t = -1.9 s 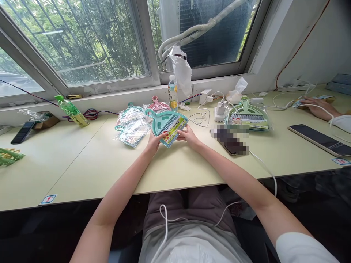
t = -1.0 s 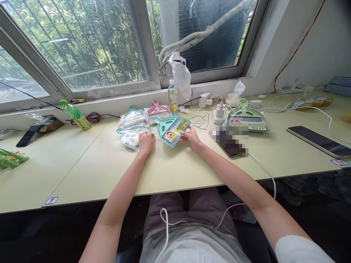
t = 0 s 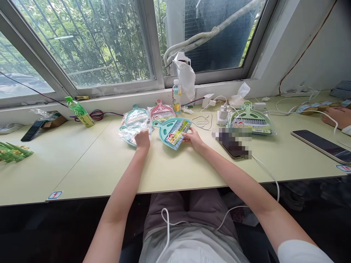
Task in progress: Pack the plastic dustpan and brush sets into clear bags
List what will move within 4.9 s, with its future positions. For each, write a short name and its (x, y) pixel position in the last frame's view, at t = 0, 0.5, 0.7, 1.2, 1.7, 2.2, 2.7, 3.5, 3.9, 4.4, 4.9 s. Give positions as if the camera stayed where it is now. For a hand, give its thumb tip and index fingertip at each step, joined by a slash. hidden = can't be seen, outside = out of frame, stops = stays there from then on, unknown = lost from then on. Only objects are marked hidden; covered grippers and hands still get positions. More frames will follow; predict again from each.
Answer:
teal dustpan and brush set with label: (174, 132) (176, 129) (174, 131) (171, 134) (172, 131) (173, 127) (174, 126) (176, 126) (178, 125) (178, 124) (181, 121)
clear plastic bag: (134, 131) (135, 122) (138, 123) (154, 119) (150, 119) (160, 117) (166, 115) (170, 116) (171, 116) (172, 117) (177, 117)
left hand: (144, 136)/(148, 134) (145, 133)/(150, 134) (145, 134)/(150, 134) (151, 132)/(158, 129) (140, 121)/(141, 119) (161, 127)/(163, 125) (168, 131)/(167, 128) (172, 133)/(172, 129) (173, 132)/(175, 129) (166, 127)/(169, 126) (175, 131)/(177, 128)
right hand: (182, 133)/(185, 129) (183, 132)/(187, 128) (181, 133)/(185, 129) (179, 135)/(183, 132) (179, 134)/(183, 131) (180, 131)/(185, 129) (183, 130)/(185, 128) (183, 129)/(188, 123) (182, 129)/(189, 122) (182, 128)/(189, 122) (185, 127)/(191, 120)

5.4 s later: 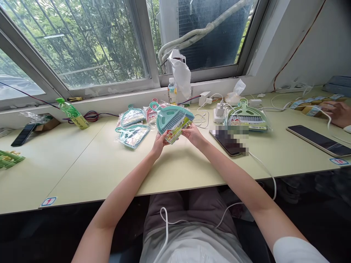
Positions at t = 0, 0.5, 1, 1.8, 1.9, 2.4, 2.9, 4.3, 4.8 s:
clear plastic bag: (172, 119) (173, 120) (169, 122) (175, 119) (175, 120) (174, 120) (173, 123) (174, 125) (170, 126)
left hand: (170, 131)/(170, 128) (172, 133)/(170, 128) (156, 125)/(162, 124) (167, 128)/(174, 126) (168, 128)/(170, 124) (165, 129)/(168, 125) (161, 126)/(166, 127) (173, 133)/(169, 129) (164, 132)/(162, 129)
right hand: (181, 130)/(185, 120) (180, 128)/(185, 121) (178, 131)/(182, 122) (180, 126)/(186, 120) (180, 126)/(186, 120) (180, 126)/(186, 119) (178, 128)/(184, 122) (181, 127)/(184, 124) (181, 123)/(180, 126)

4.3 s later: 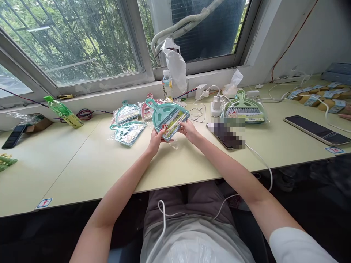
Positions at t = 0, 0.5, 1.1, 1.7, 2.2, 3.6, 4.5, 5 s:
teal dustpan and brush set with label: (169, 118) (165, 119) (161, 124) (164, 122) (169, 121) (240, 81) (248, 111) (242, 112)
clear plastic bag: (169, 121) (165, 121) (161, 126) (164, 124) (169, 123) (240, 83) (248, 112) (242, 113)
left hand: (168, 129)/(165, 125) (159, 128)/(157, 125) (153, 131)/(153, 130) (158, 133)/(161, 131) (161, 126)/(155, 118) (148, 122)/(149, 116) (164, 131)/(168, 135) (165, 133)/(168, 137)
right hand: (177, 122)/(180, 119) (177, 118)/(176, 121) (176, 123)/(174, 123) (178, 122)/(178, 116) (182, 124)/(182, 120) (259, 99)/(265, 90) (263, 116)/(265, 114) (255, 124)/(265, 117)

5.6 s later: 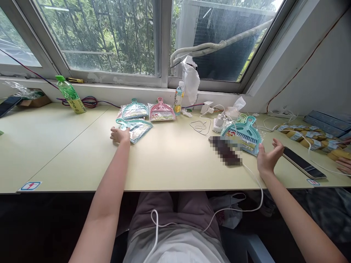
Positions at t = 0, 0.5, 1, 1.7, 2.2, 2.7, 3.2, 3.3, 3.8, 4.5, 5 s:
teal dustpan: (135, 129) (146, 130) (165, 130) (170, 125) (174, 124) (173, 129) (179, 128) (178, 128) (164, 129) (180, 146) (174, 142)
small teal brush: (137, 129) (148, 129) (165, 129) (170, 125) (174, 124) (174, 129) (180, 127) (179, 126) (163, 131) (175, 145) (188, 141)
yellow printed label card: (141, 132) (150, 134) (164, 136) (171, 133) (177, 132) (177, 134) (183, 132) (182, 132) (190, 128) (195, 129) (195, 129)
clear plastic bag: (138, 131) (148, 131) (167, 132) (175, 127) (170, 122) (152, 123) (125, 123) (134, 127) stops
left hand: (130, 129)/(115, 126) (140, 132)/(128, 122) (154, 127)/(152, 125) (151, 121)/(157, 120) (158, 122)/(159, 120) (146, 121)/(152, 123) (124, 127)/(121, 128) (135, 124)/(135, 124) (151, 125)/(154, 126) (171, 132)/(171, 135) (166, 129)/(169, 130)
right hand: (257, 145)/(271, 139) (171, 144)/(168, 133) (168, 143)/(162, 144) (172, 133)/(172, 133) (176, 132)/(179, 132) (178, 134)/(182, 130) (182, 133)/(186, 130) (182, 132)/(185, 130) (191, 129)/(188, 130) (174, 135)/(178, 136) (178, 128)/(178, 134)

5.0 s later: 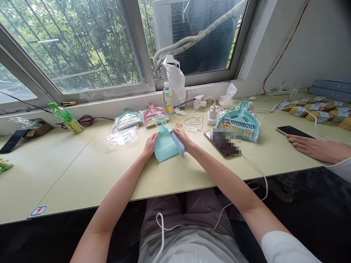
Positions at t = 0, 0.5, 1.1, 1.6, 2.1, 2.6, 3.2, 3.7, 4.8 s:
teal dustpan: (166, 145) (156, 149) (172, 151) (180, 149) (179, 150) (175, 145) (157, 130) (154, 130) (160, 135)
small teal brush: (178, 142) (186, 146) (184, 145) (179, 151) (179, 153) (176, 148) (156, 131) (154, 131) (161, 134)
yellow printed label card: (186, 128) (186, 128) (186, 128) (186, 128) (186, 128) (186, 128) (182, 127) (176, 137) (171, 139)
left hand: (158, 133)/(161, 134) (149, 136)/(147, 141) (166, 143)/(161, 150) (162, 145)/(166, 135) (160, 144)/(167, 142) (161, 136)/(159, 125) (153, 133)/(151, 130) (151, 134)/(146, 129) (158, 136)/(154, 131)
right hand: (169, 130)/(170, 136) (183, 138)/(187, 139) (178, 136)/(181, 135) (170, 144)/(173, 142) (169, 144)/(171, 143) (169, 139)/(172, 139) (187, 133)/(185, 127) (181, 137)/(182, 135) (174, 134)/(175, 133)

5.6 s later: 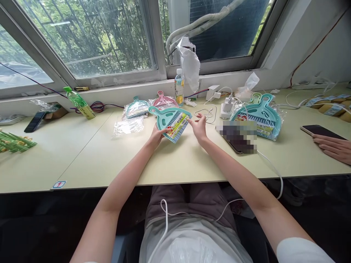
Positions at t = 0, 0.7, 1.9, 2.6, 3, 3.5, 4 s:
teal dustpan: (172, 122) (176, 122) (183, 119) (186, 116) (184, 115) (178, 121) (178, 118)
small teal brush: (173, 121) (177, 120) (183, 118) (187, 115) (185, 114) (179, 119) (178, 117)
yellow printed label card: (178, 127) (181, 125) (187, 123) (189, 120) (188, 119) (183, 124) (183, 121)
clear plastic bag: (129, 127) (129, 127) (137, 122) (135, 108) (149, 111) (149, 107) (143, 108)
left hand: (171, 130)/(166, 120) (153, 124)/(144, 113) (140, 124)/(141, 123) (140, 121)/(147, 116) (149, 126)/(156, 121) (151, 124)/(159, 122) (133, 112)/(127, 111)
right hand: (187, 119)/(193, 114) (183, 124)/(185, 122) (190, 122)/(191, 120) (192, 120)/(194, 118) (191, 119)/(192, 117) (185, 123)/(187, 120) (183, 120)/(187, 118)

